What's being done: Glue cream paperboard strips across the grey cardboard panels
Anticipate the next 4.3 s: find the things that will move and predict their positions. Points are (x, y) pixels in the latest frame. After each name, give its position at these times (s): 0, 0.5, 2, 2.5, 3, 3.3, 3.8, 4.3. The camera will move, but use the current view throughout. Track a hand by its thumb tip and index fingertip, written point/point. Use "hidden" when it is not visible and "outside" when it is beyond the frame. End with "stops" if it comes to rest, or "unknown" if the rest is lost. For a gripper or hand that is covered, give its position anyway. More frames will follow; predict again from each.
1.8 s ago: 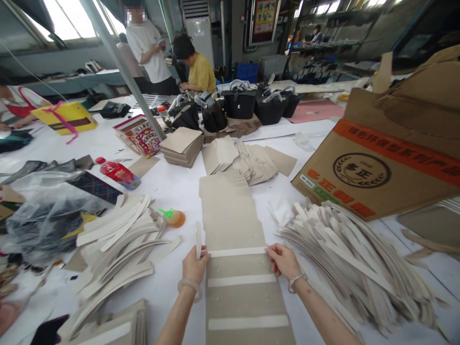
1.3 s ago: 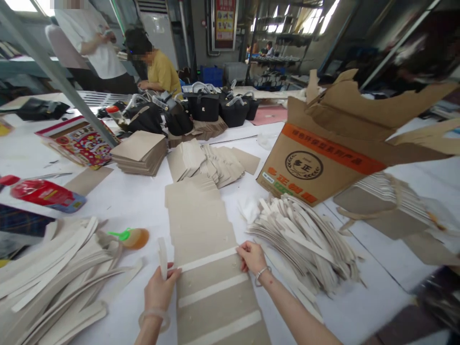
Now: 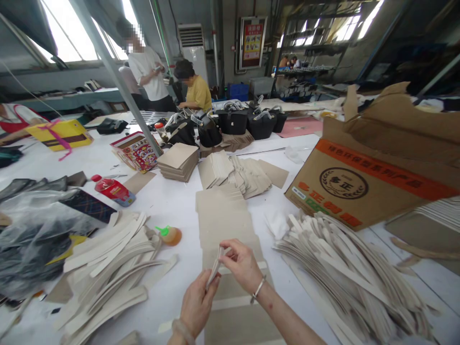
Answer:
small bunch of narrow cream strips: (214, 269) (215, 270) (196, 234) (198, 234) (199, 234) (200, 234) (200, 233) (197, 233)
left hand: (217, 278)/(220, 282) (219, 281)/(219, 294) (202, 243)/(202, 251) (203, 242)/(203, 250) (203, 242)/(202, 250) (202, 242)/(202, 249) (202, 243)/(201, 247) (200, 242)/(200, 246)
right hand: (222, 258)/(218, 248) (225, 257)/(229, 259) (255, 239)/(258, 241) (255, 238)/(257, 241) (256, 238)/(257, 240) (255, 237)/(257, 241) (255, 237)/(258, 241) (259, 235)/(260, 241)

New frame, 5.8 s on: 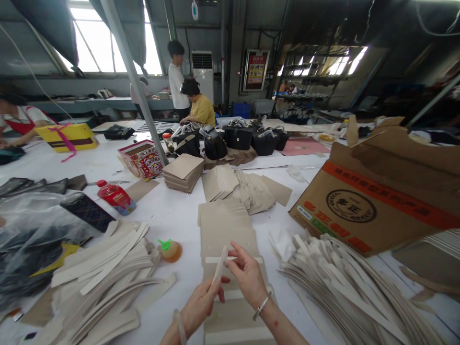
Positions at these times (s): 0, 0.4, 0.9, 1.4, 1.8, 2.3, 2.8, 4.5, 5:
narrow cream paperboard strip: hidden hidden hidden hidden (217, 286) (212, 313) (235, 268) (229, 233) (226, 233)
small bunch of narrow cream strips: (218, 271) (215, 274) (214, 282) (213, 285) (207, 290) (190, 293) (192, 258) (196, 229) (193, 229)
left hand: (220, 277)/(228, 288) (220, 284)/(226, 294) (223, 295)/(227, 291) (223, 300)/(225, 294) (211, 295)/(222, 298) (206, 303)/(203, 312) (210, 268)/(200, 281) (205, 234)/(203, 238) (204, 234)/(203, 239)
right hand: (228, 261)/(228, 245) (222, 273)/(229, 271) (215, 280)/(220, 280) (213, 280)/(216, 280) (214, 281)/(214, 279) (209, 330)/(211, 322) (262, 270)/(263, 272) (253, 232)/(254, 235) (252, 232)/(254, 236)

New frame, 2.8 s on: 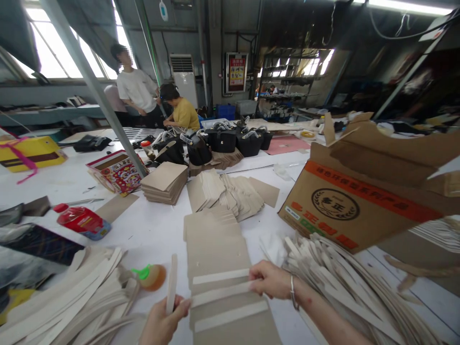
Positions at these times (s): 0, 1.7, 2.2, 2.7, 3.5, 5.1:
narrow cream paperboard strip: (221, 292) (217, 245) stops
small bunch of narrow cream strips: (172, 287) (180, 246) (178, 247) (179, 247) (180, 247) (198, 310)
left hand: (193, 298)/(183, 314) (191, 251)/(189, 255) (190, 251)/(190, 257) unknown
right hand: (253, 288)/(253, 291) (242, 240)/(244, 244) (242, 241)/(244, 245) (241, 240)/(244, 245) (242, 240)/(243, 244) (212, 326)/(211, 327)

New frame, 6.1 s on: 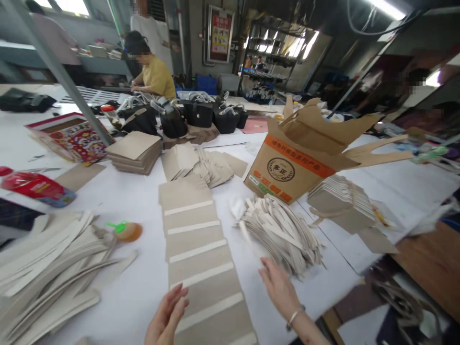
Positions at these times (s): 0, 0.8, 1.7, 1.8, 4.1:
right hand: (262, 272)/(260, 272) (228, 287)/(218, 276) (233, 295)/(224, 286) (229, 315)/(220, 303) (222, 243)/(213, 243)

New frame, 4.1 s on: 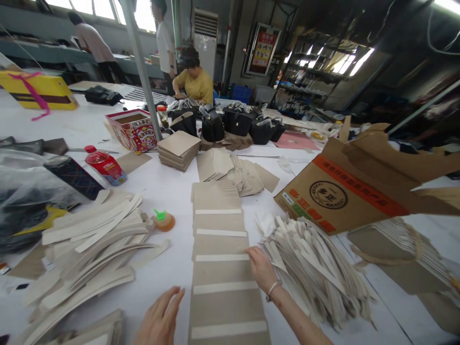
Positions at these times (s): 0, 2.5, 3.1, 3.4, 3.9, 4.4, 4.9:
wide cream paperboard strip: hidden (159, 293) outside outside outside outside outside
wide cream paperboard strip: hidden (158, 285) outside outside outside outside outside
right hand: (252, 256)/(242, 253) (183, 302)/(178, 310) outside outside outside outside outside

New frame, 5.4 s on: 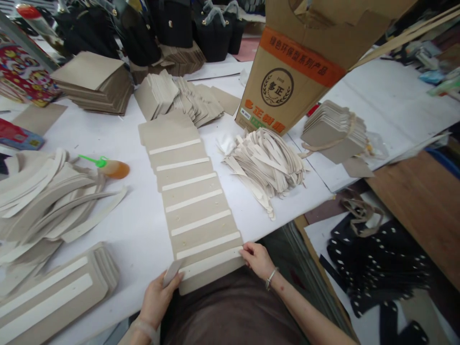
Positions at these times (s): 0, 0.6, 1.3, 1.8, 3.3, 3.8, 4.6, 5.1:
wide cream paperboard strip: (172, 272) (171, 272) (172, 271) (172, 269) (174, 269) (184, 266) (192, 270) (201, 264)
left hand: (184, 272)/(182, 278) (184, 271)/(180, 280) (183, 271)/(181, 278) (181, 272)/(180, 278) (180, 270)/(178, 275) (187, 269)/(186, 267) (198, 271)/(200, 279) (196, 263)/(202, 279)
right hand: (241, 250)/(245, 259) (242, 249)/(244, 258) (241, 248)/(244, 257) (241, 249)/(245, 258) (242, 248)/(244, 253) (238, 249)/(239, 250) (199, 267)/(202, 266) (205, 253)/(206, 258)

